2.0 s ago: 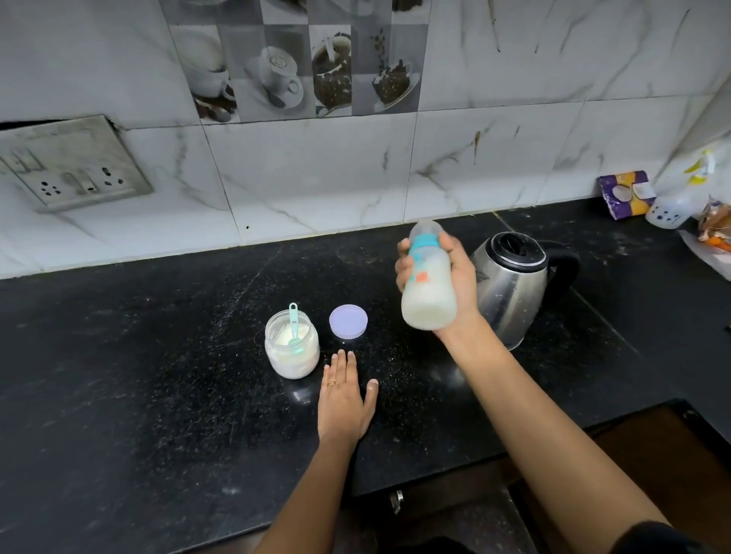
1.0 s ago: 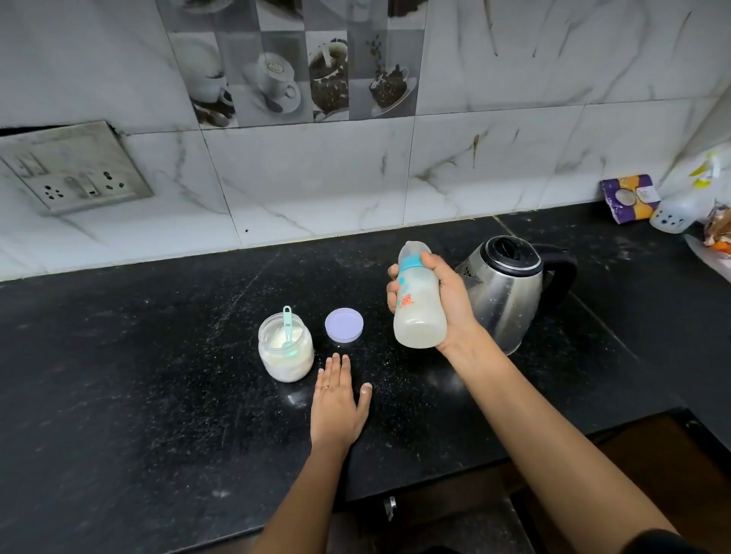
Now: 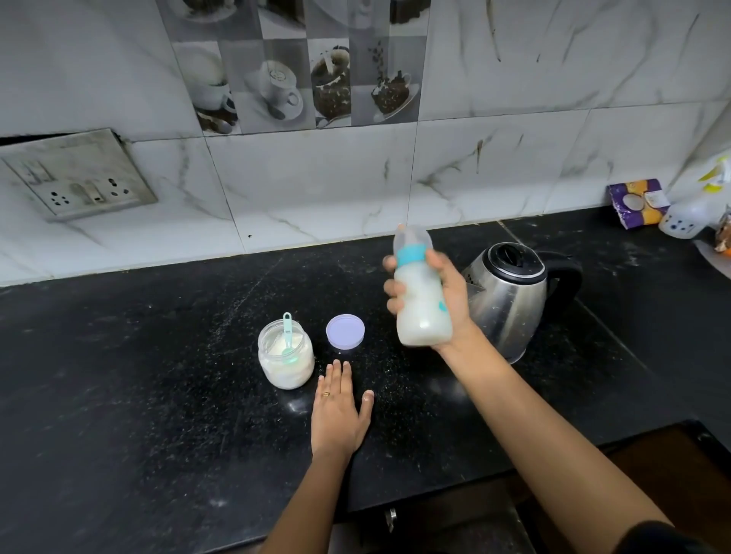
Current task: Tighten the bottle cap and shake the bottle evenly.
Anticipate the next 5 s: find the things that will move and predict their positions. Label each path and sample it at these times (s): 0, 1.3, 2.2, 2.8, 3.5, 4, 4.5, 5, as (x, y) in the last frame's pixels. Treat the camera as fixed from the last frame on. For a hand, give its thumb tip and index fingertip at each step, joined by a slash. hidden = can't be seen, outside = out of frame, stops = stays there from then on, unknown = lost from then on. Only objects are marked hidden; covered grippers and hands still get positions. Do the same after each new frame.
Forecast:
baby bottle with blue collar: (419, 290) (426, 286) (421, 287) (430, 277) (429, 280) (423, 283) (422, 303) (422, 297)
right hand: (414, 254)/(386, 252) (431, 255)/(398, 253) (419, 251)/(402, 259) (440, 241)/(407, 238) (430, 238)/(400, 236) (424, 237)/(400, 244) (422, 260)/(404, 248) (422, 255)/(400, 256)

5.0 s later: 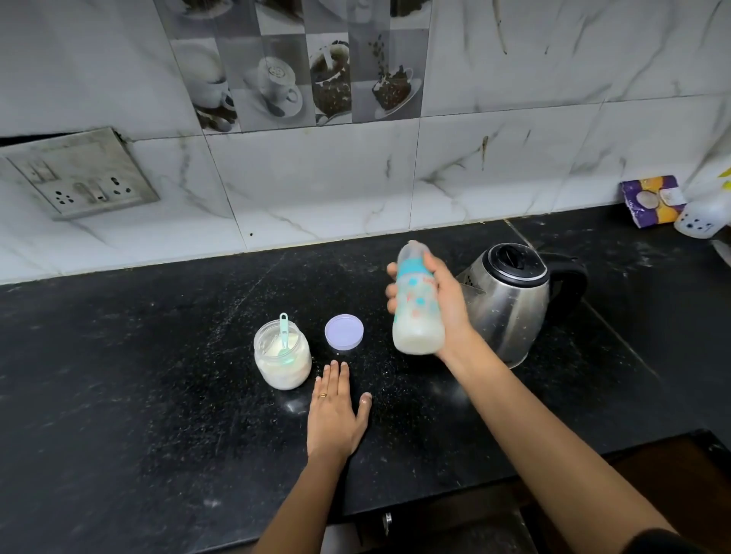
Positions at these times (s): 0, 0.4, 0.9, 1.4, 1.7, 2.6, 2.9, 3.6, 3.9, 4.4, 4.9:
baby bottle with blue collar: (417, 300) (423, 299) (411, 312) (412, 304) (410, 309) (405, 324) (406, 326) (417, 299) (417, 281) (423, 257) (411, 277)
right hand: (417, 257)/(395, 258) (420, 254)/(407, 243) (409, 268)/(397, 252) (413, 260)/(404, 250) (406, 264)/(401, 250) (401, 280)/(394, 258) (401, 283)/(393, 261) (424, 250)/(396, 243) (434, 232)/(393, 230) (438, 214)/(393, 212) (419, 219)/(377, 224)

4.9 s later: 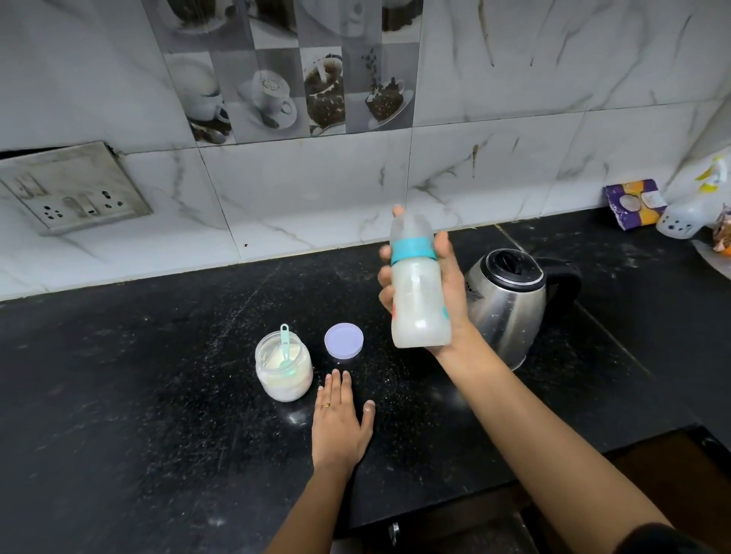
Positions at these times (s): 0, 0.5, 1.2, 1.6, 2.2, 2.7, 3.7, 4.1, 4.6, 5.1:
baby bottle with blue collar: (417, 286) (418, 293) (425, 300) (416, 284) (407, 295) (412, 278) (412, 289) (428, 277) (419, 292) (432, 285)
right hand: (424, 229)/(382, 234) (433, 237)/(386, 245) (433, 254)/(400, 249) (424, 242)/(415, 222) (409, 251)/(378, 258) (419, 236)/(380, 242) (416, 251)/(390, 256) (450, 240)/(414, 241) (419, 254)/(383, 257) (444, 246)/(402, 254)

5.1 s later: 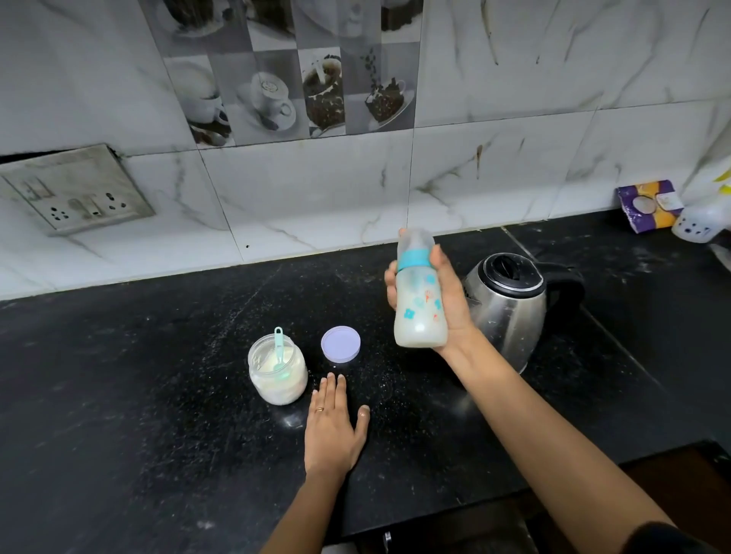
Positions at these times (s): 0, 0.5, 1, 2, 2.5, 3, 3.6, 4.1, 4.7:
baby bottle with blue collar: (419, 291) (425, 285) (419, 296) (413, 304) (407, 306) (407, 309) (410, 303) (399, 317) (392, 319)
right hand: (432, 251)/(390, 258) (429, 233)/(398, 231) (423, 249)/(387, 265) (430, 263)/(394, 277) (423, 264)/(388, 280) (417, 262)/(393, 268) (420, 255)/(402, 259) (411, 269)/(394, 266) (404, 271)/(390, 266)

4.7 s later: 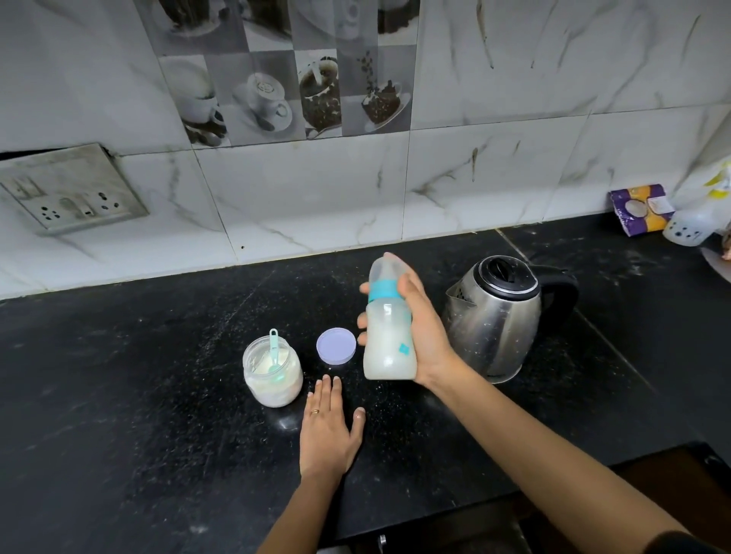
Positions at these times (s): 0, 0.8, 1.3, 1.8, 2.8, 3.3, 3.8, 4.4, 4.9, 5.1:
baby bottle with blue collar: (388, 321) (400, 312) (403, 312) (401, 303) (398, 298) (400, 304) (393, 288) (395, 280) (387, 266) (393, 282)
right hand: (401, 273)/(386, 268) (409, 265)/(392, 262) (408, 266)/(371, 279) (392, 260)/(360, 271) (384, 254)/(353, 265) (386, 261)/(354, 270) (389, 246)/(363, 259) (382, 240)/(362, 255) (383, 232)/(357, 240) (375, 245)/(333, 250)

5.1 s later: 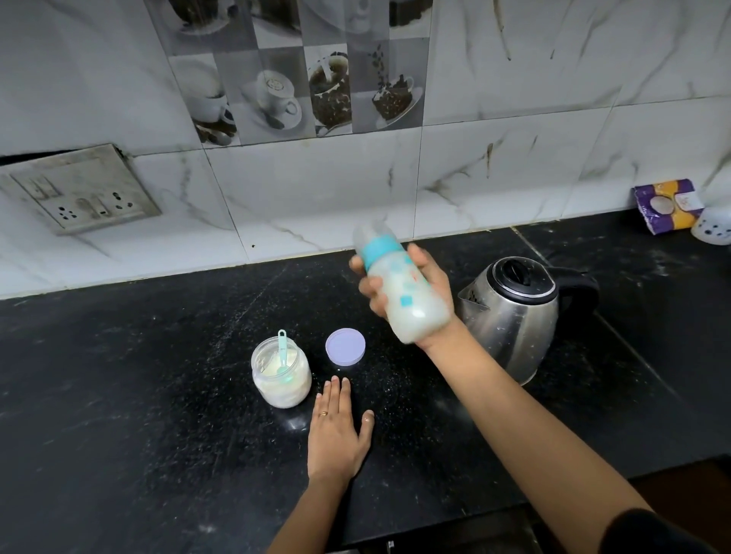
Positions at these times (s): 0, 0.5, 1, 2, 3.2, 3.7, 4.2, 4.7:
baby bottle with blue collar: (402, 287) (407, 288) (407, 294) (400, 292) (399, 281) (399, 289) (396, 328) (396, 335)
right hand: (383, 248)/(340, 253) (385, 248)/(346, 255) (388, 259)/(350, 265) (403, 264)/(364, 266) (407, 244)/(375, 253) (403, 256)/(371, 261) (392, 306)/(380, 287) (393, 346)/(397, 298)

